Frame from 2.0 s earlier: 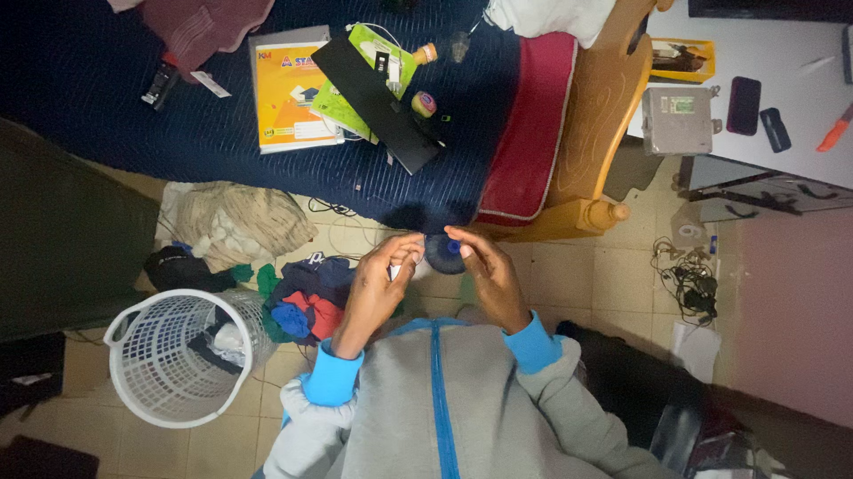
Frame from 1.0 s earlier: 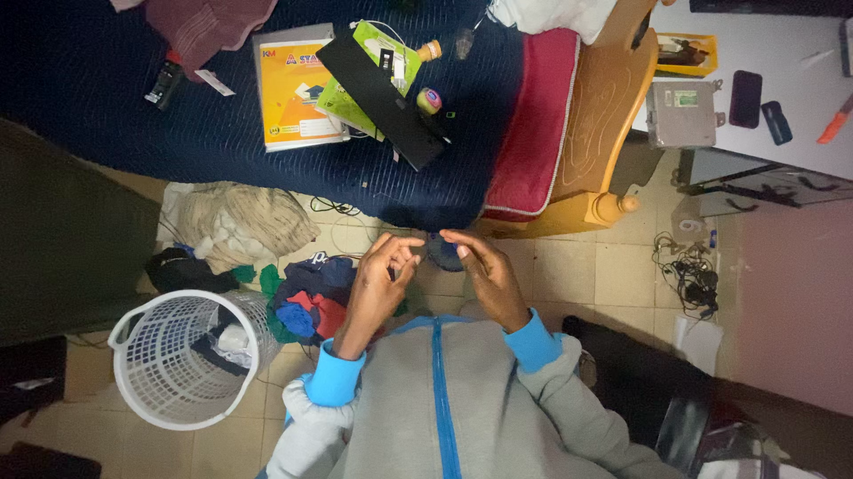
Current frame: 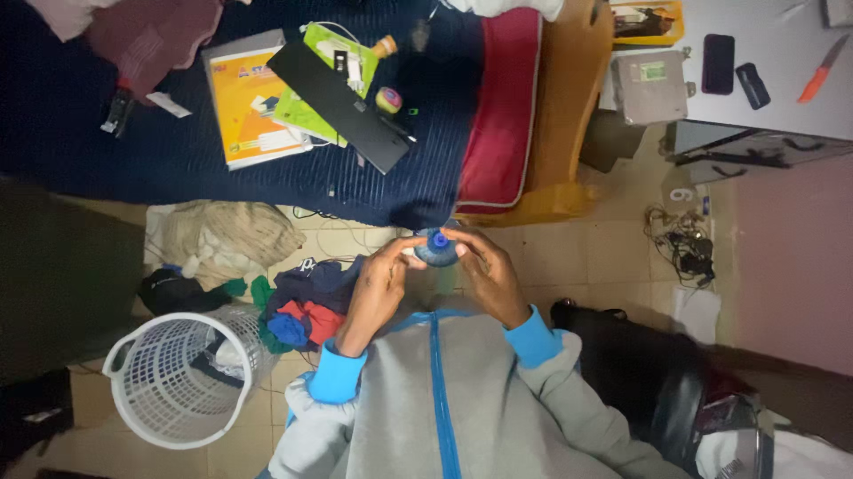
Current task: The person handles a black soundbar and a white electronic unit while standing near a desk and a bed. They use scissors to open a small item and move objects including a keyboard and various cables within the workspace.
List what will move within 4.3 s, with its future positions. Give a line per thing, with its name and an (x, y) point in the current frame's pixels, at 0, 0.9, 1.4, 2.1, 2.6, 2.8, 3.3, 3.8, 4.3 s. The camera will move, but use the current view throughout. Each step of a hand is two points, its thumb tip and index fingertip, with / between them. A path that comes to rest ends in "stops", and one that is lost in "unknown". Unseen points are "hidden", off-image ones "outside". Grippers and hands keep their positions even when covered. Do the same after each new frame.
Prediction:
white metal electronic unit with green label: (650, 87) (650, 87) (650, 87) (650, 87) (645, 96) (644, 89) (675, 101) (712, 82) (713, 84)
left hand: (399, 265)/(421, 240) (463, 207)/(491, 190) (594, 167)/(598, 160) (595, 116)/(594, 107) (617, 89)/(615, 85) (603, 93)/(603, 89) (643, 96)/(635, 102) (677, 80)/(667, 84) (686, 78)/(676, 83)
right hand: (458, 248)/(444, 234) (538, 212)/(528, 199) (678, 176)/(661, 170) (690, 133)/(680, 139) (663, 106)/(662, 102) (667, 96)/(665, 94) (693, 105)/(684, 111) (729, 100)/(734, 90) (732, 104)/(732, 94)

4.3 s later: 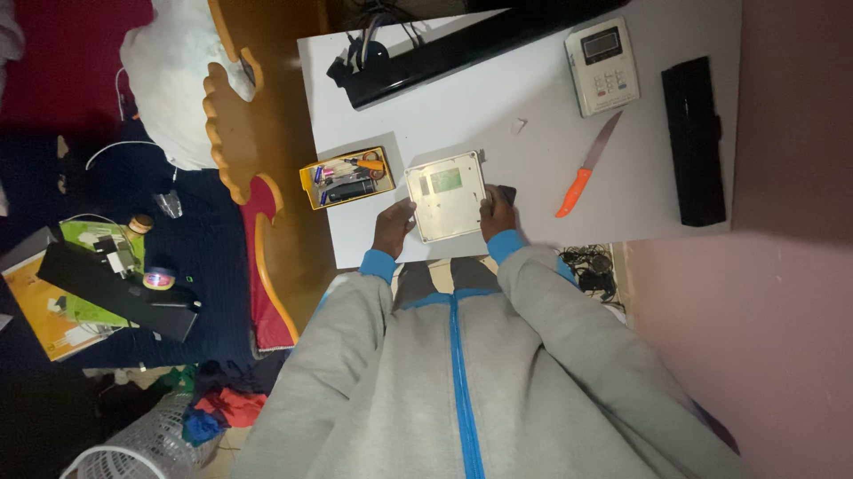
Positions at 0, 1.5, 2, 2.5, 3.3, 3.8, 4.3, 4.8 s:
white metal electronic unit with green label: (446, 197) (448, 199) (397, 193) (341, 196) (339, 196) (354, 178) stops
short black soundbar section: (694, 141) (694, 141) (694, 141) (694, 141) (694, 141) (694, 141) (694, 141) (681, 92)
left hand: (415, 202)/(418, 197) (407, 193)/(425, 214) (356, 215)/(377, 198) (344, 225)/(341, 211) (349, 231)/(356, 223) (446, 250)/(456, 240) (489, 226)/(487, 230) (466, 188)/(463, 164)
right hand: (484, 200)/(484, 186) (467, 187)/(485, 192) (423, 178)/(439, 165) (325, 171)/(336, 155) (345, 165)/(349, 140) (529, 221)/(535, 211) (567, 204)/(569, 201) (679, 138)/(731, 116)

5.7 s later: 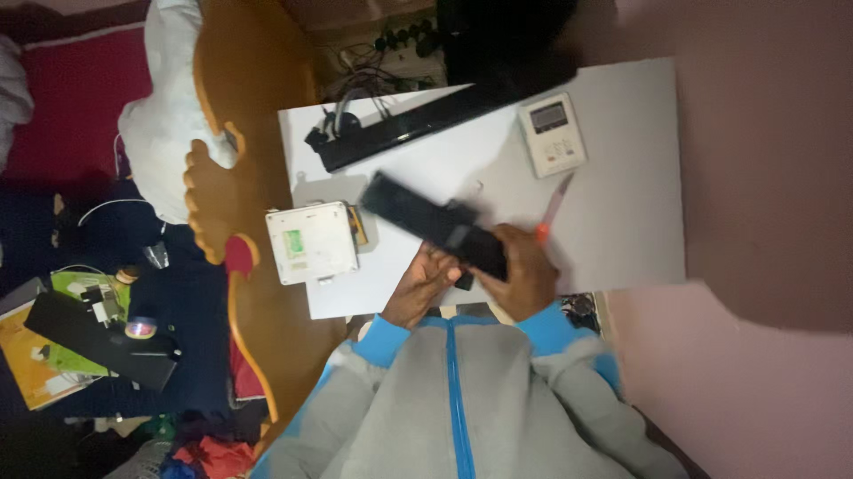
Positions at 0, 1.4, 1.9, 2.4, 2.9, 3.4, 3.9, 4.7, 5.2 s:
short black soundbar section: (437, 226) (175, 229) (144, 217) (148, 207) (118, 164) (126, 78) stops
long black soundbar section: (446, 114) (439, 121) (447, 129) (451, 126) (436, 85) (433, 70) (448, 56) (448, 51) (453, 51)
left hand: (460, 270)/(453, 235) (244, 225)/(227, 221) (218, 216)/(185, 215) (217, 206)/(192, 206) (173, 162)/(165, 169) (131, 86)/(167, 84) (137, 80)/(170, 84) (136, 83)/(172, 85) (142, 78)/(174, 82)
right hand: (478, 269)/(500, 227) (366, 175)/(363, 140) (366, 165)/(358, 154) (409, 160)/(396, 117) (397, 112)/(403, 68) (396, 101)/(406, 47) (401, 89)/(402, 33) (403, 85)/(404, 30) (407, 87)/(406, 37)

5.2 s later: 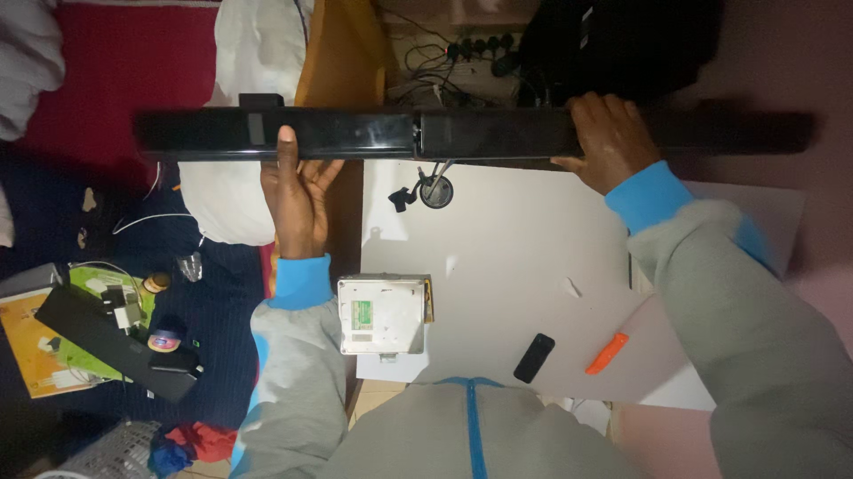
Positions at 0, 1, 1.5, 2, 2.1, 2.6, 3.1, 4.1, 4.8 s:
short black soundbar section: (275, 134) (278, 144) (281, 146) (279, 146) (277, 141) (290, 60) outside (222, 100) (180, 164)
long black soundbar section: (616, 132) (628, 131) (627, 129) (626, 121) (621, 124) (640, 50) outside (567, 128) (480, 216)
left hand: (285, 134)/(309, 130) (295, 150)/(301, 134) (302, 159)/(306, 130) (294, 140)/(313, 133) (299, 136)/(311, 128) (385, 97)/(367, 72) outside (367, 114)/(367, 96) (319, 185)/(331, 174)
right hand: (557, 166)/(575, 112) (562, 158)/(575, 100) (560, 161)/(572, 104) (562, 147)/(572, 90) (556, 153)/(570, 95) (560, 92)/(572, 21) outside (627, 139)/(617, 126) (533, 233)/(514, 227)

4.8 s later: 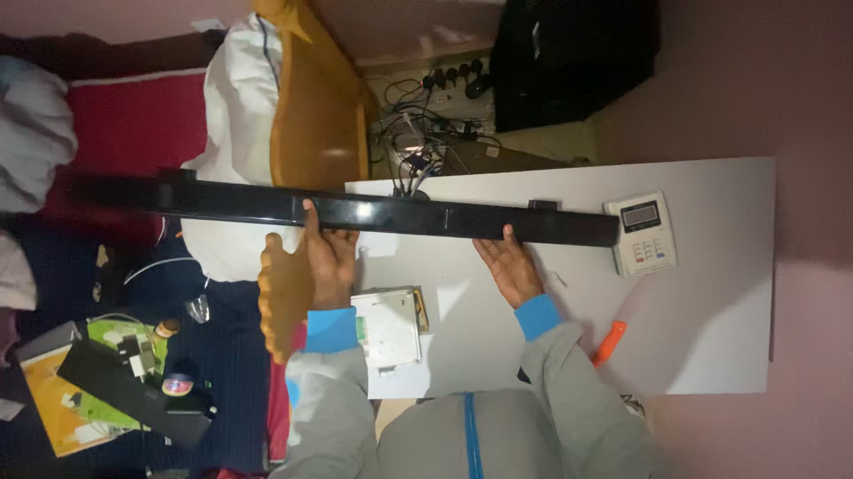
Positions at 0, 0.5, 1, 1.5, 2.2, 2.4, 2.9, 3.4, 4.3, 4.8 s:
short black soundbar section: (180, 197) (196, 214) (185, 232) (230, 263) (230, 263) (230, 263) (230, 263) (230, 263) hidden hidden
long black soundbar section: (460, 221) (462, 235) (461, 242) (467, 262) stops
left hand: (307, 207)/(318, 198) (323, 223)/(332, 214) (348, 267)/(340, 251) (441, 419)/(435, 400) outside outside outside outside outside outside
right hand: (510, 229)/(493, 227) (509, 248)/(494, 238) (510, 260)/(481, 259) (537, 371)/(514, 357) (542, 447)/(535, 435) outside/(484, 467) outside outside outside outside

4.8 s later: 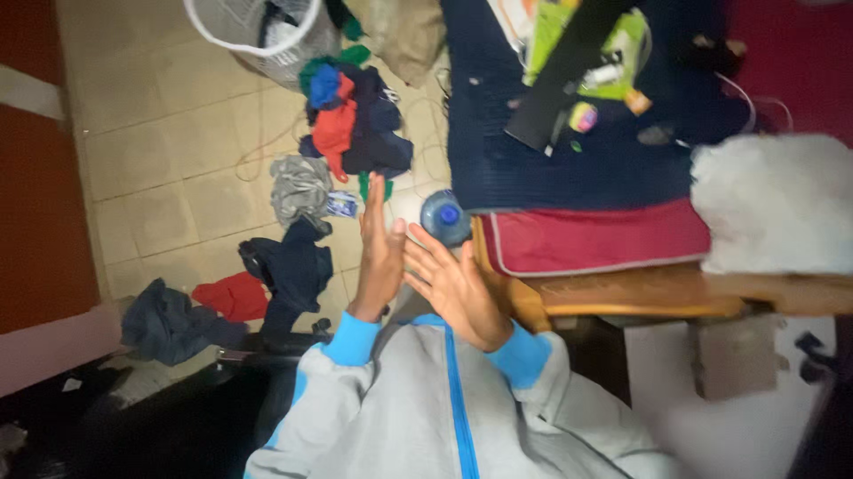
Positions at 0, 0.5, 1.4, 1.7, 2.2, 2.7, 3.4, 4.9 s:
white metal electronic unit with green label: (736, 357) (736, 357) (736, 357) (736, 357) (736, 357) (736, 357) (736, 357) (679, 437)
left hand: (399, 217)/(379, 178) (335, 243)/(345, 197) (284, 225)/(294, 201) (277, 217)/(294, 194) (407, 220)/(412, 205) (518, 289)/(560, 290) outside (663, 414)/(658, 399)
right hand: (471, 240)/(408, 226) (389, 227)/(354, 235) (349, 204)/(321, 222) (371, 214)/(347, 226) (495, 269)/(475, 254) (610, 394)/(594, 364) outside (660, 458)/(661, 444)

